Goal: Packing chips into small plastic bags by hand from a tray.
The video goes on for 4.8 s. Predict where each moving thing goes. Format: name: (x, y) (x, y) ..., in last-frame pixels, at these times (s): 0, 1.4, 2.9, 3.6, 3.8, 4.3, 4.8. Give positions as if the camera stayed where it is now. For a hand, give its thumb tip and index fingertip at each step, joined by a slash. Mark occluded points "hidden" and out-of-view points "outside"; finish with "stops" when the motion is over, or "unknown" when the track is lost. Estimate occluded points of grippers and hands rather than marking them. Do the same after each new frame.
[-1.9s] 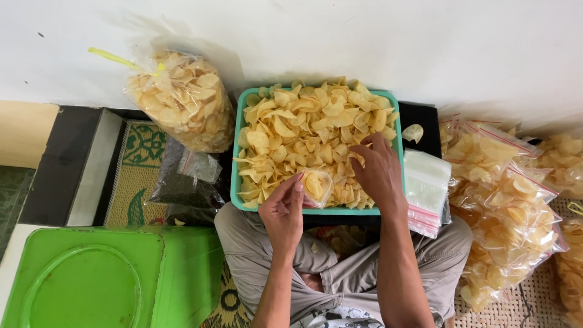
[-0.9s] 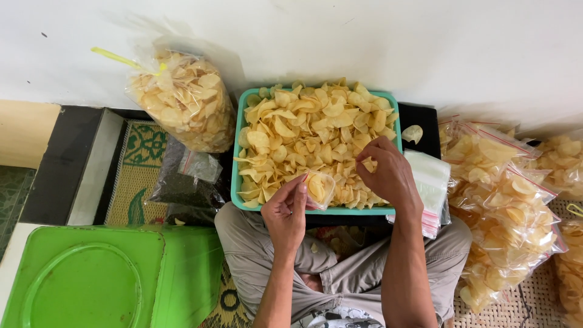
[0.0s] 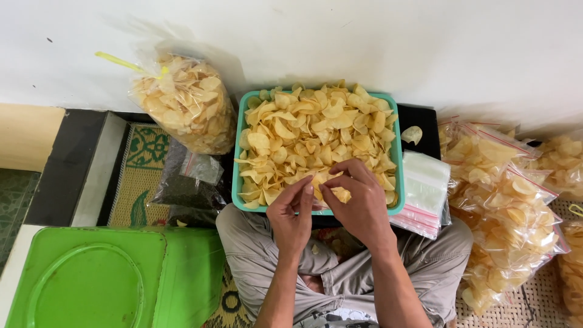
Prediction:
small zip bag of chips: (320, 187) (331, 190) (335, 199) (335, 192) (334, 189) (334, 193) (329, 188)
small handful of chips: (340, 193) (385, 205) (372, 202) (377, 195) (379, 198) (369, 202) hidden
left hand: (311, 187)/(312, 178) (338, 219)/(317, 169) (352, 212)/(339, 174) (340, 203)/(327, 170) (335, 199)/(325, 170) (337, 197)/(333, 172) (334, 187)/(329, 215)
right hand: (324, 184)/(327, 188) (358, 196)/(350, 192) (353, 210)/(350, 172) (355, 196)/(354, 170) (357, 196)/(354, 165) (353, 202)/(346, 195) (341, 209)/(335, 201)

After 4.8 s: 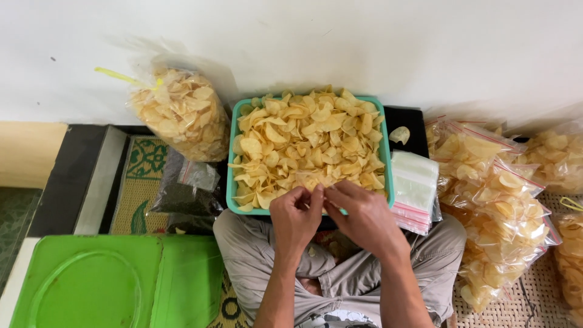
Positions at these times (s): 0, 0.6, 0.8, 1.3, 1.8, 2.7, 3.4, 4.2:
small zip bag of chips: (315, 184) (319, 181) (319, 181) (315, 187) (312, 186) (317, 181) (330, 184) (325, 187)
pinch of chips: hidden hidden hidden hidden (361, 172) (342, 198) hidden hidden
left hand: (319, 182)/(316, 210) (313, 178)/(314, 201) (316, 181)/(318, 201) (317, 188)/(314, 197) (309, 184)/(310, 196) (315, 182)/(317, 199) (323, 182)/(325, 199) (322, 185)/(322, 201)
right hand: (328, 204)/(322, 197) (357, 193)/(349, 174) (370, 168)/(374, 157) (347, 172)/(348, 164) (343, 171)/(349, 170) (328, 191)/(333, 195) (383, 180)/(388, 174) (364, 181)/(377, 178)

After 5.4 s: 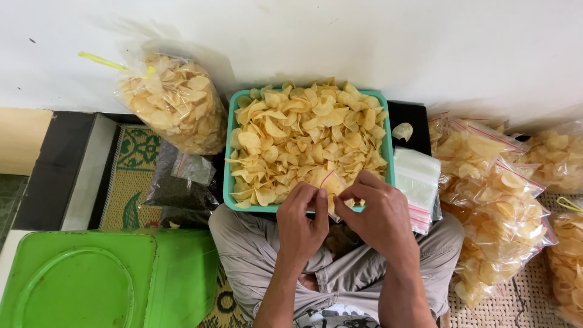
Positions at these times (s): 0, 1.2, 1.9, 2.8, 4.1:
right hand: (335, 199)/(344, 203) (386, 185)/(390, 176) (383, 182)/(387, 182) (382, 192)/(387, 192) (343, 198)/(345, 185)

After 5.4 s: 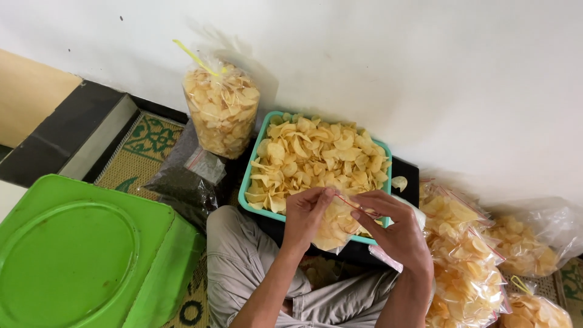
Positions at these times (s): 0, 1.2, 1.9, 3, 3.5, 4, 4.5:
small zip bag of chips: (335, 223) (343, 227) (346, 228) (354, 229) (350, 229) (356, 230) (358, 231)
left hand: (332, 193)/(338, 191) (343, 198)/(346, 206) (344, 202)/(349, 204) (349, 213)/(346, 205) (343, 211)/(338, 198) (346, 215)/(347, 209) (352, 216)/(352, 213)
right hand: (353, 218)/(353, 202) (354, 217)/(352, 208) (354, 216)/(351, 204) (374, 221)/(374, 213) (375, 220)/(375, 216) (378, 220)/(378, 217) (376, 218)/(374, 220)

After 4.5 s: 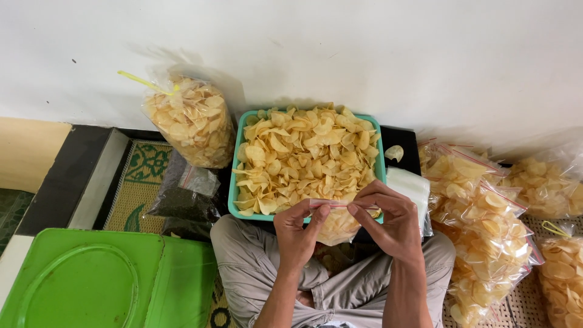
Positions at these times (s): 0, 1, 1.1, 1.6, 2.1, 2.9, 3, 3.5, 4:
small zip bag of chips: (336, 222) (335, 228) (335, 229) (339, 227) (350, 228) (510, 236) (525, 244) (525, 282) (479, 244)
left hand: (328, 208)/(329, 204) (332, 213)/(336, 212) (328, 211)/(331, 212) (333, 212)/(336, 216) (323, 198)/(328, 206) (465, 261)/(453, 229) (472, 270)/(480, 250) (478, 295)/(496, 286) (432, 263)/(448, 249)
right hand: (351, 205)/(350, 208) (341, 216)/(341, 218) (344, 215)/(344, 217) (341, 215)/(342, 216) (372, 210)/(373, 214) (471, 247)/(475, 237) (478, 259)/(496, 244) (483, 290)/(517, 287) (449, 253)/(469, 245)

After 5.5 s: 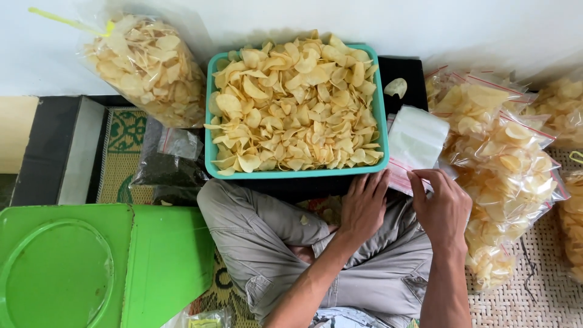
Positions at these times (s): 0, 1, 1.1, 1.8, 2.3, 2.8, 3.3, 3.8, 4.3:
empty clear zip bag: (414, 149) (320, 217) (316, 218) (319, 248) (338, 256) (343, 240) (341, 210) (327, 203) (323, 196)
left hand: (385, 195)/(390, 170) (307, 212)/(306, 200) (311, 218)/(310, 208) (331, 250)/(327, 246) (348, 261)/(343, 257) (347, 237)/(345, 236) (347, 225)/(350, 223) (333, 217)/(334, 221) (332, 212)/(321, 211)
right hand: (413, 172)/(415, 176) (327, 200)/(316, 190) (321, 200)/(308, 188) (325, 254)/(326, 249) (348, 255)/(345, 256) (348, 230)/(347, 230) (346, 216)/(348, 215) (338, 215)/(343, 214) (328, 210)/(325, 194)

